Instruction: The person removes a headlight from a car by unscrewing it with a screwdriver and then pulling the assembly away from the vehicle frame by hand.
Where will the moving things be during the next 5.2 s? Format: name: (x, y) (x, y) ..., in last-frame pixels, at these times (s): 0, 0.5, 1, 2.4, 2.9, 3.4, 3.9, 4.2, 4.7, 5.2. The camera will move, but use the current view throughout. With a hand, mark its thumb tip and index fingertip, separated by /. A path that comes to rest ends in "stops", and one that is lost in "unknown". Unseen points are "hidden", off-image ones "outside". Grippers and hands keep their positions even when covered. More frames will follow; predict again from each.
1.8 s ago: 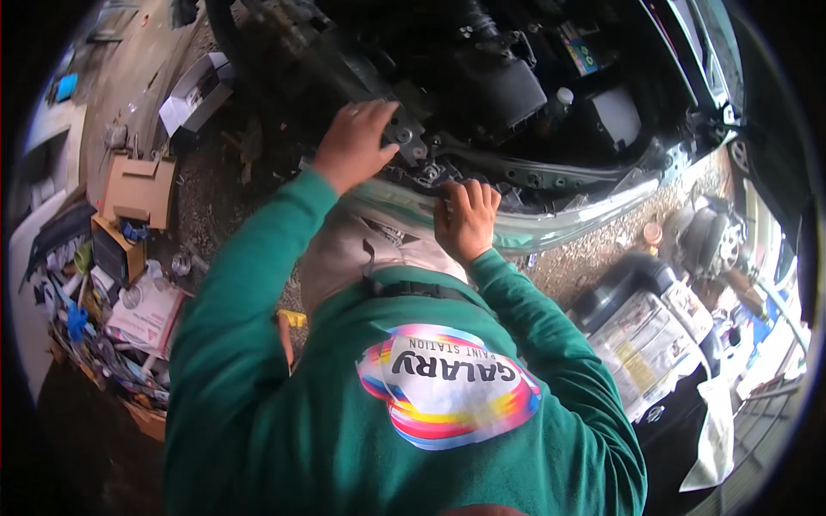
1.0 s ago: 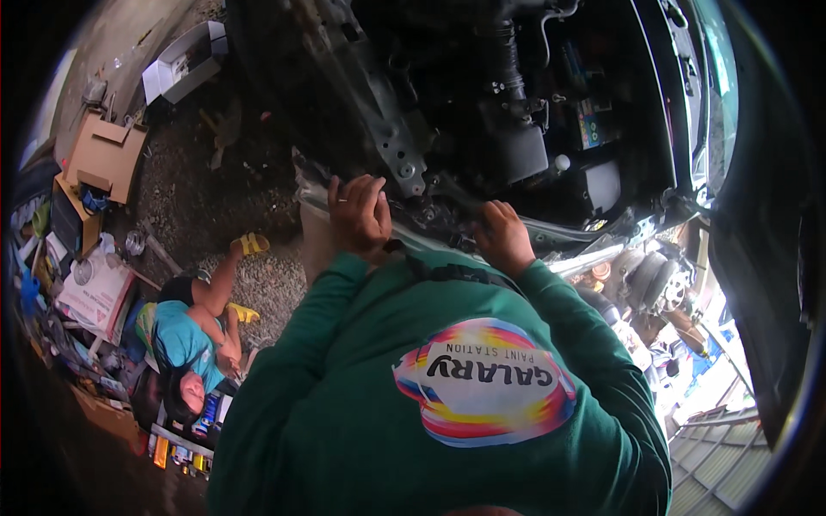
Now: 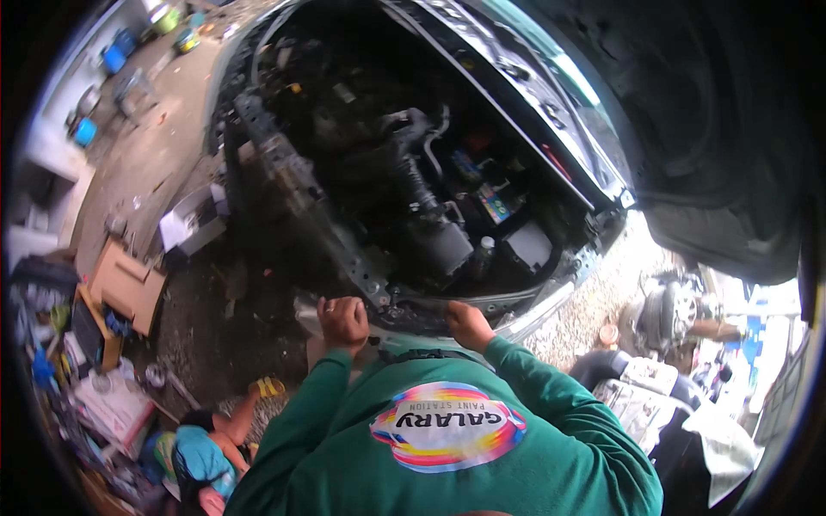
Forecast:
left hand: (360, 305)/(360, 302) (369, 301)/(368, 303) (373, 298)/(371, 298) (145, 244)/(134, 226) (149, 223)/(154, 215) (351, 293)/(334, 233) (375, 308)/(366, 257) (376, 307)/(368, 259) (374, 300)/(371, 256) (300, 251)/(269, 225)
right hand: (451, 319)/(448, 316) (425, 308)/(417, 308) (405, 317)/(407, 310) (429, 303)/(427, 296) (452, 306)/(451, 299) (455, 304)/(453, 297) (444, 304)/(443, 296) (406, 307)/(407, 301) (392, 309)/(385, 304) (389, 308)/(386, 306)

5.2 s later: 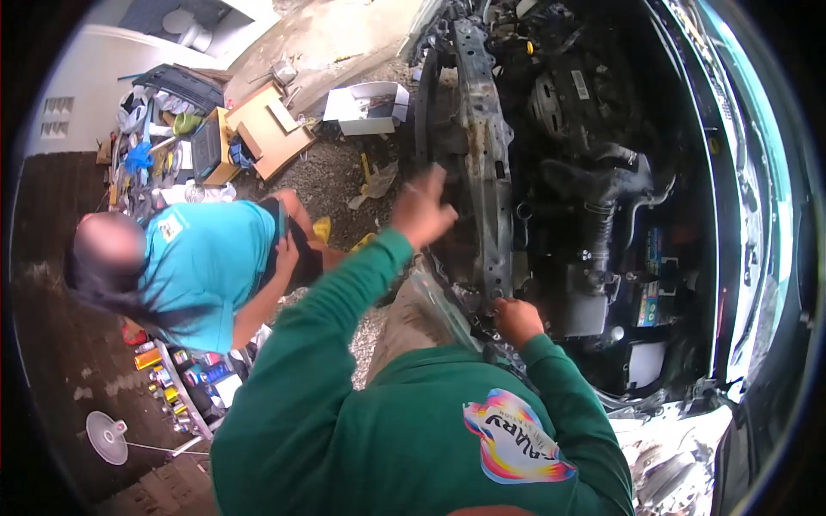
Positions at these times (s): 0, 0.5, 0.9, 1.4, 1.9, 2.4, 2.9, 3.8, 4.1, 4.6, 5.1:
yellow-handled screwdriver: hidden hidden hidden hidden hidden hidden (333, 59) (461, 280) (493, 303) stops
left hand: (454, 212)/(437, 168) (422, 155)/(410, 130) (445, 249)/(441, 223) (467, 270)/(460, 222) (494, 295)/(473, 250) (483, 272)/(469, 238) (300, 141)/(281, 115) (433, 277)/(453, 263) (474, 297)/(486, 289) (478, 293)/(484, 288) (485, 295)/(488, 288)
right hand: (501, 313)/(500, 309) (507, 314)/(503, 309) (500, 314)/(500, 307) (498, 310)/(499, 308) (492, 313)/(494, 315) (495, 313)/(500, 314) (537, 322)/(536, 336) (560, 343)/(565, 353) (561, 358)/(564, 369) (561, 363)/(564, 373) (561, 365)/(564, 373)

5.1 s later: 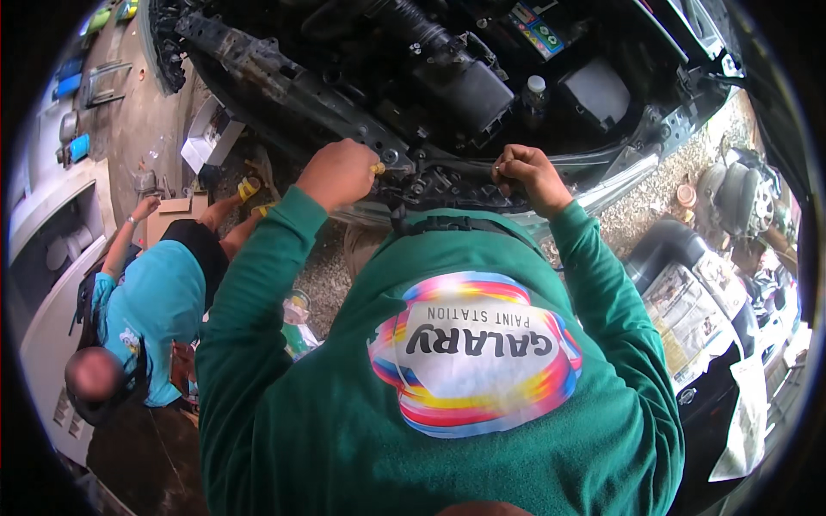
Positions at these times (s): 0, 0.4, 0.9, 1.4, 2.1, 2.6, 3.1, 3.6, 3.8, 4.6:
yellow-handled screwdriver: (383, 168) hidden hidden hidden hidden (384, 182) (395, 185) (397, 178) (392, 170) (403, 160)
left hand: (369, 173)/(370, 165) (409, 159)/(417, 145) (418, 173)/(433, 153) (425, 195)/(448, 178) (319, 107)/(290, 125) (352, 102)/(342, 128) (356, 102)/(346, 127) (374, 111)/(324, 126) (378, 113)/(322, 125) (400, 174)/(380, 107)
right hand: (502, 166)/(513, 171) (498, 162)/(513, 168) (481, 161)/(489, 170) (473, 167)/(482, 171) (402, 179)/(393, 158) (409, 202)/(399, 190) (428, 208)/(409, 194) stops

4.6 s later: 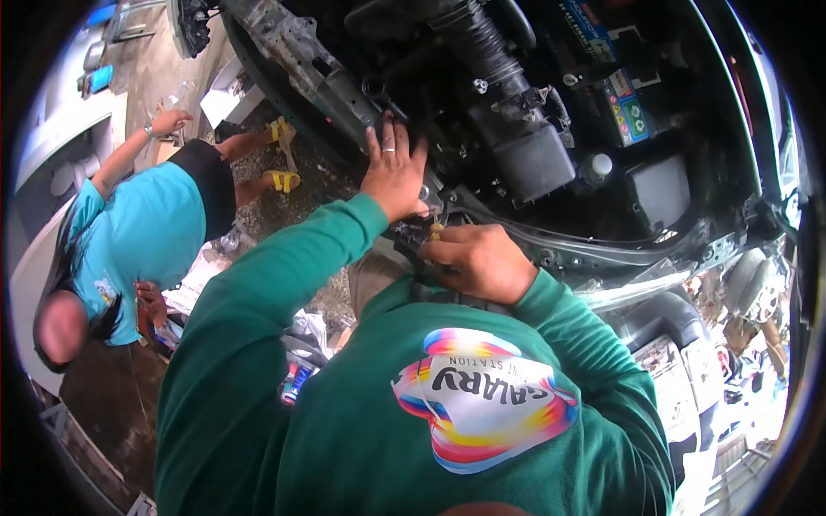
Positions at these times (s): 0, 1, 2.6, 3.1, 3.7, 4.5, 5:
yellow-handled screwdriver: (436, 231) hidden hidden (404, 219) (481, 189) (479, 222) (473, 220)
left hand: (426, 204)/(423, 127) (430, 201)/(428, 148) (439, 175)/(432, 152) (430, 178)/(427, 147) (429, 205)/(429, 156) stops
right hand: (446, 272)/(431, 256) (415, 253)/(401, 231) (409, 258)/(402, 247) (400, 238)/(399, 224) (441, 197)/(463, 189) (475, 236)/(486, 214) (455, 232)/(467, 214)

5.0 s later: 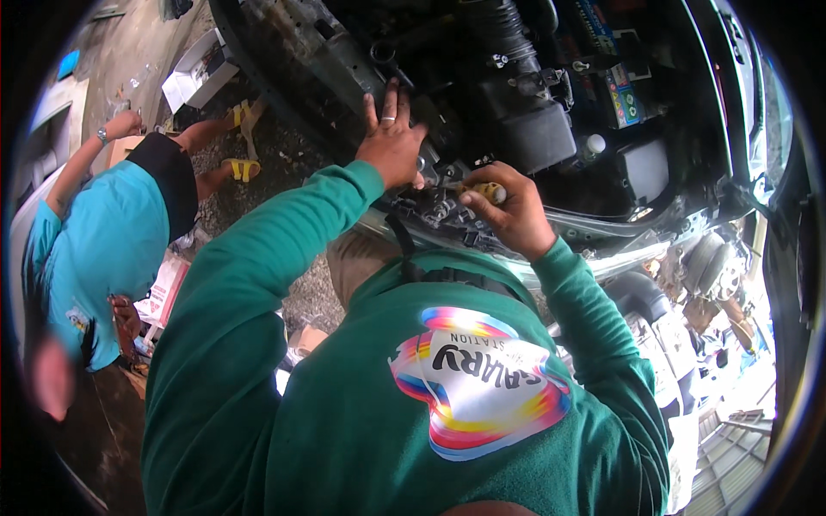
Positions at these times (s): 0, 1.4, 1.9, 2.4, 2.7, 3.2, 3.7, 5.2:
yellow-handled screwdriver: (479, 191) (457, 202) (450, 193) (450, 213) (448, 213) (444, 212) (440, 211) (423, 219)
left hand: (418, 183)/(417, 130) (427, 167)/(429, 124) (391, 154)/(379, 118) (365, 154)/(352, 125) (462, 274)/(473, 225) (473, 274)/(483, 255) (476, 280)/(486, 262) (448, 293)/(453, 284)
right hand: (462, 203)/(472, 185) (458, 219)/(464, 201) (438, 205)/(443, 187) (450, 231)/(444, 210) (464, 240)/(456, 221) (471, 225)/(456, 214) (420, 177)/(416, 174) (390, 164)/(367, 156)

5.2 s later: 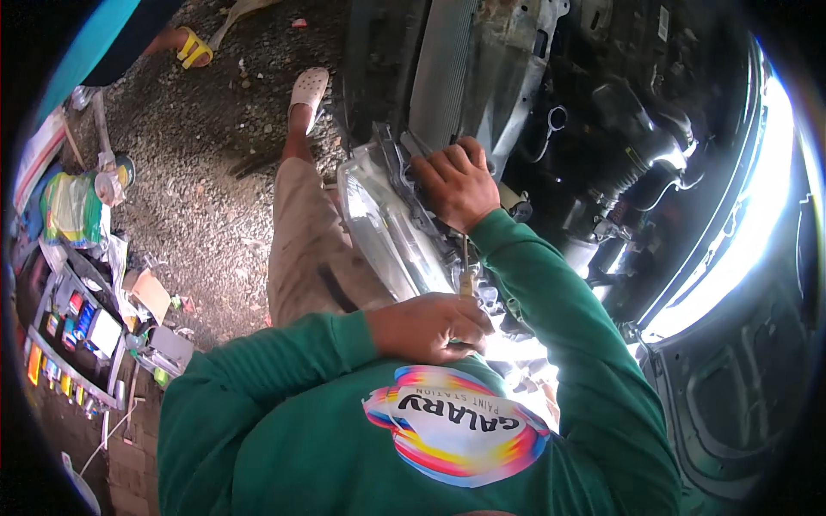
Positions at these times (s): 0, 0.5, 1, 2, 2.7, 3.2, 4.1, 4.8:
yellow-handled screwdriver: (466, 273) (465, 277) (468, 279) (472, 276) (473, 275) (482, 274) (565, 292) (550, 330)
left hand: (470, 356)/(483, 350) (467, 359)/(475, 354) (471, 356)/(481, 352) (477, 348)/(493, 343) (482, 347)/(498, 342) (492, 336)/(508, 334) (541, 157)/(535, 99) (498, 172)/(533, 158)
right hand: (431, 184)/(417, 160) (432, 185)/(418, 163) (453, 216)/(440, 209) (451, 223)/(445, 221) (456, 225)/(444, 215) (454, 221)/(446, 211) (546, 281)/(545, 280) (540, 324)/(541, 331)

